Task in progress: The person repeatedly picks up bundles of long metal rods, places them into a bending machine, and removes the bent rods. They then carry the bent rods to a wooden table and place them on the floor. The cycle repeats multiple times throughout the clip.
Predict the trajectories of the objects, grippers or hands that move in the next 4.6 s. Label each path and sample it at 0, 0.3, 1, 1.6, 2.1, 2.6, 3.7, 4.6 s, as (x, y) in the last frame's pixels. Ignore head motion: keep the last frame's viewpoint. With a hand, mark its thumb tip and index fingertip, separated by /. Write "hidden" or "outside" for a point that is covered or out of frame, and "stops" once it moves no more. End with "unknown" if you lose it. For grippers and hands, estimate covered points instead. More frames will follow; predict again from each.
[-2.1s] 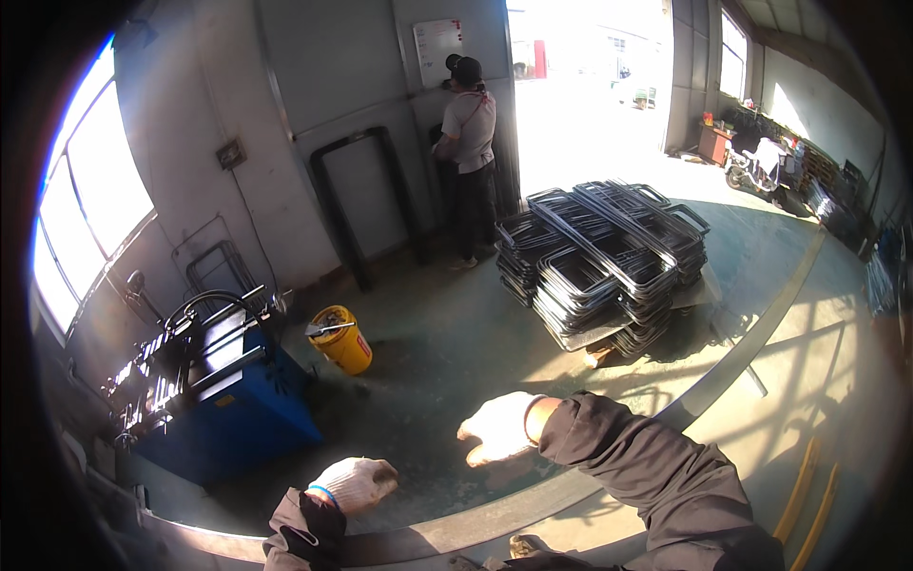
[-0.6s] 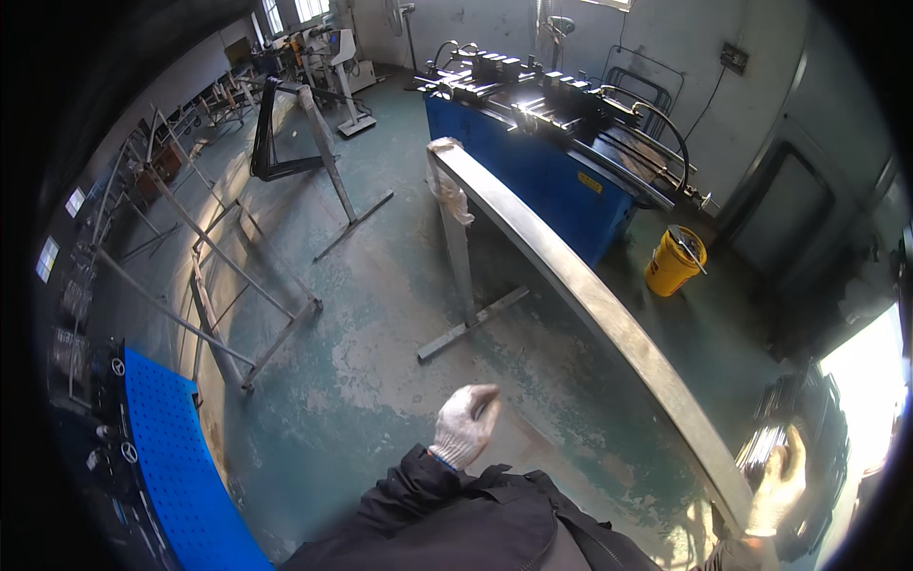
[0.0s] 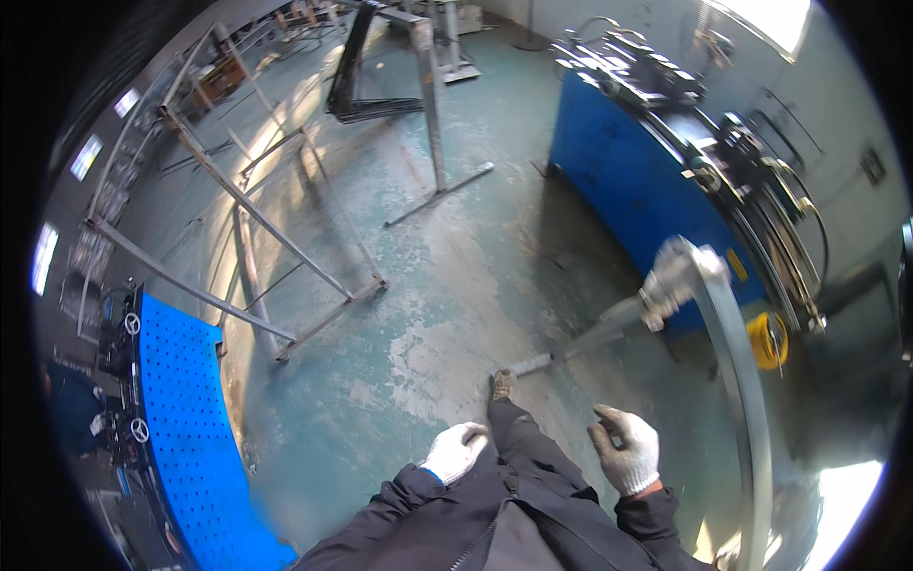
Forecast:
tall metal frame rack: (250, 207) (250, 207) (250, 207) (221, 112) (217, 119) (221, 115) (246, 81) (228, 90)
left hand: (482, 439)/(481, 432) (392, 333)/(392, 330) (317, 199)/(318, 202) (250, 213)/(242, 220) (257, 199)/(254, 199) (241, 140)/(239, 140) (248, 134)/(244, 138) (283, 111)/(283, 112)
right hand: (593, 429)/(601, 411) (491, 255)/(493, 241) (448, 182)/(456, 186) (251, 140)/(242, 139) (184, 103)/(177, 77) (201, 108)/(205, 106) (324, 109)/(328, 112) (347, 100)/(352, 105)

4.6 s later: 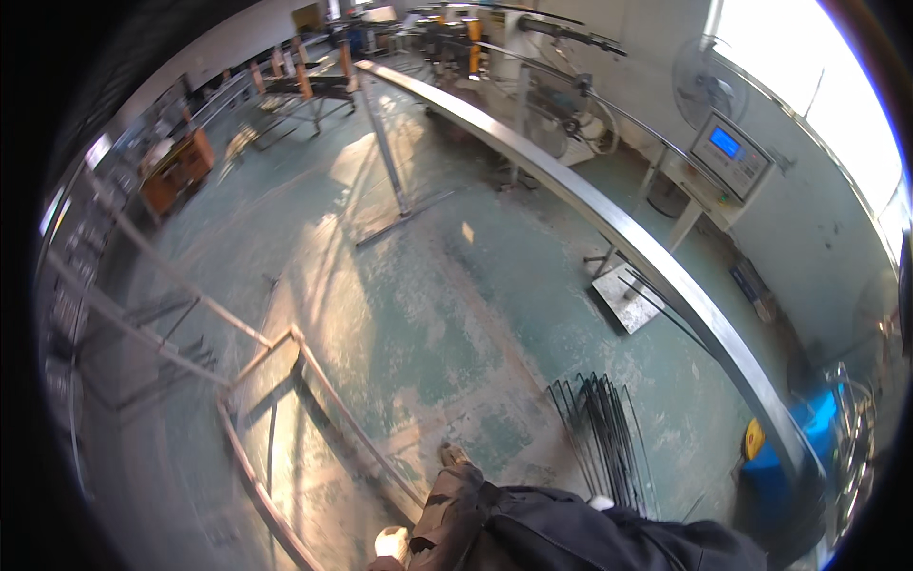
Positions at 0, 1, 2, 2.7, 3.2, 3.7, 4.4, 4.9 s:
bundle of long black metal rods: (506, 54) (506, 54) (506, 54) (506, 54) (474, 43) (480, 44) (444, 44) (444, 44)
left hand: (406, 534)/(404, 528) (296, 278)/(298, 286) (331, 136)/(332, 138) (406, 94)/(407, 97) (422, 98)/(425, 100) (425, 97)/(430, 98) (406, 91)/(407, 94) (387, 93)/(387, 95)
right hand: (575, 510)/(579, 508) (379, 200)/(386, 204) (361, 123)/(366, 129) (445, 73)/(446, 77) (512, 56)/(511, 67) (515, 58)/(514, 62) (508, 75)/(509, 85) (420, 132)/(417, 139)

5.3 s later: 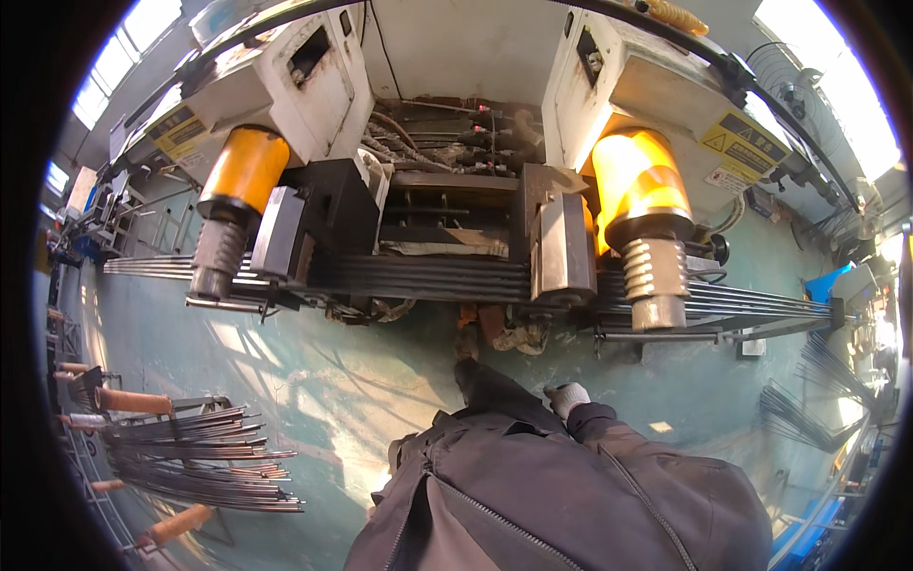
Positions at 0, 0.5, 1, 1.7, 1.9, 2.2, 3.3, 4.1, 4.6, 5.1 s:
bundle of long black metal rods: (421, 277) (421, 277) (421, 277) (421, 277) (421, 277) (421, 277) (430, 247) (433, 249) (430, 250) (426, 259)
left hand: (397, 465)/(394, 467) (361, 408)/(362, 405) (337, 423)/(338, 421) (340, 448)/(342, 443) (331, 432)/(334, 428) (296, 407)/(299, 403) unknown
right hand: (545, 390)/(554, 403) (515, 401)/(518, 402) outside outside outside outside unknown

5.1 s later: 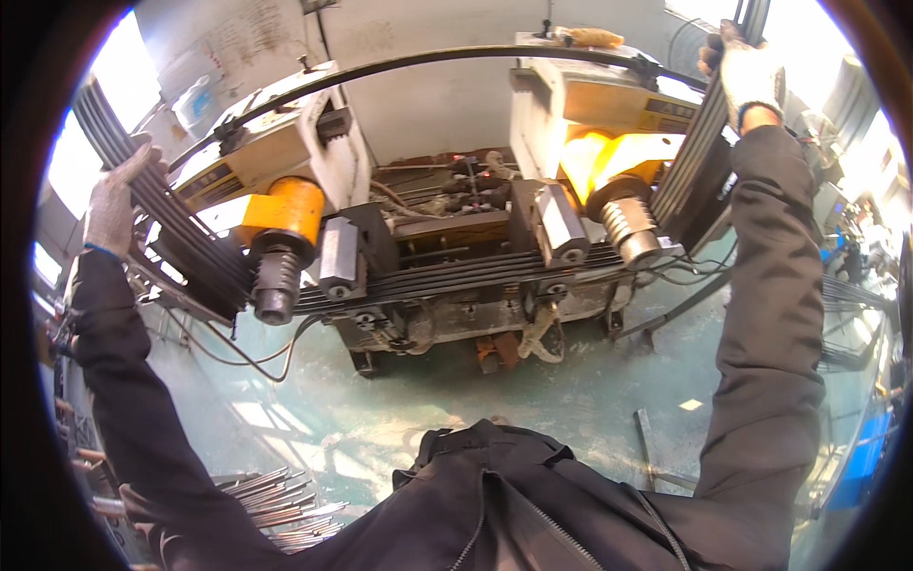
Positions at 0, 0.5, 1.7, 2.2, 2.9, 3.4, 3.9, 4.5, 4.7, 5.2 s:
bundle of long black metal rods: (449, 277) (452, 279) (446, 509) outside outside outside outside outside outside outside
left hand: (137, 153)/(151, 147) (137, 153)/(148, 144) outside unknown

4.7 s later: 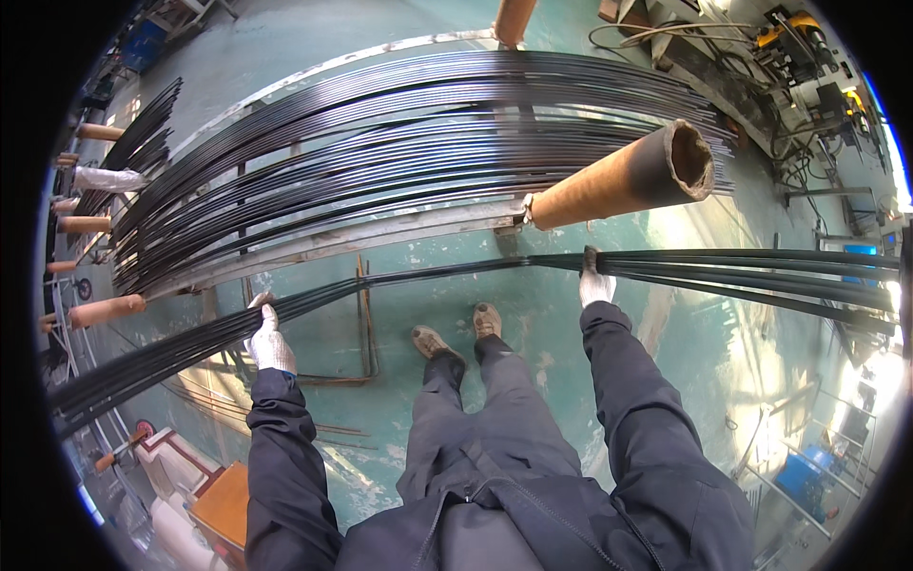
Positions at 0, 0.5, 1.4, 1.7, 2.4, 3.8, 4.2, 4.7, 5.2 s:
single U-shaped black metal rod: hidden hidden (405, 322) (332, 450) outside (222, 533) (217, 522) (221, 512) (224, 515)
left hand: (268, 306)/(267, 296) (264, 283)/(266, 283) (225, 351)/(224, 346) (221, 482)/(222, 474) outside outside (256, 553)/(260, 556) (248, 544)/(253, 549) (249, 550)/(252, 553)
right hand: (588, 251)/(587, 249) (591, 239)/(598, 238) (640, 248)/(632, 244) (622, 198)/(612, 199) (147, 437)/(154, 429) (170, 508)/(168, 498) (181, 506)/(180, 497) (185, 486)/(185, 483) (188, 490)/(189, 485)

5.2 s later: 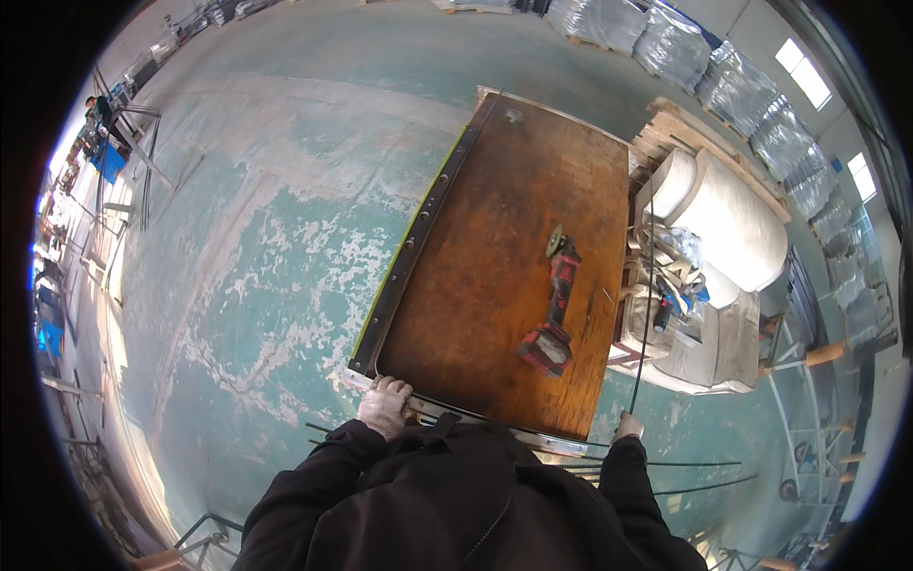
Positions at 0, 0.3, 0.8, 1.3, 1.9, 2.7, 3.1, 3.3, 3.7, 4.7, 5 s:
single U-shaped black metal rod: (496, 424) (495, 424) (493, 424) (494, 423) (494, 424) (387, 348) (386, 343) (357, 333) (490, 415) (494, 424) (492, 423)
left hand: (408, 404)/(410, 390) (405, 404)/(407, 388) (407, 409)/(408, 390) (410, 412)/(407, 389) (411, 412)/(406, 389) (416, 326)/(424, 317) (330, 302)/(347, 294) (289, 293)/(305, 291) (419, 388)/(414, 381) (409, 402)/(407, 395) (411, 410)/(408, 394)
right hand: (623, 408)/(619, 413) (623, 409)/(618, 418) (625, 408)/(621, 419) (628, 411)/(620, 420) (627, 410)/(619, 418) (469, 314)/(463, 320) (481, 312)/(467, 322) (556, 328)/(542, 333) (641, 408)/(634, 415) (615, 414)/(623, 416) (615, 413)/(622, 414)

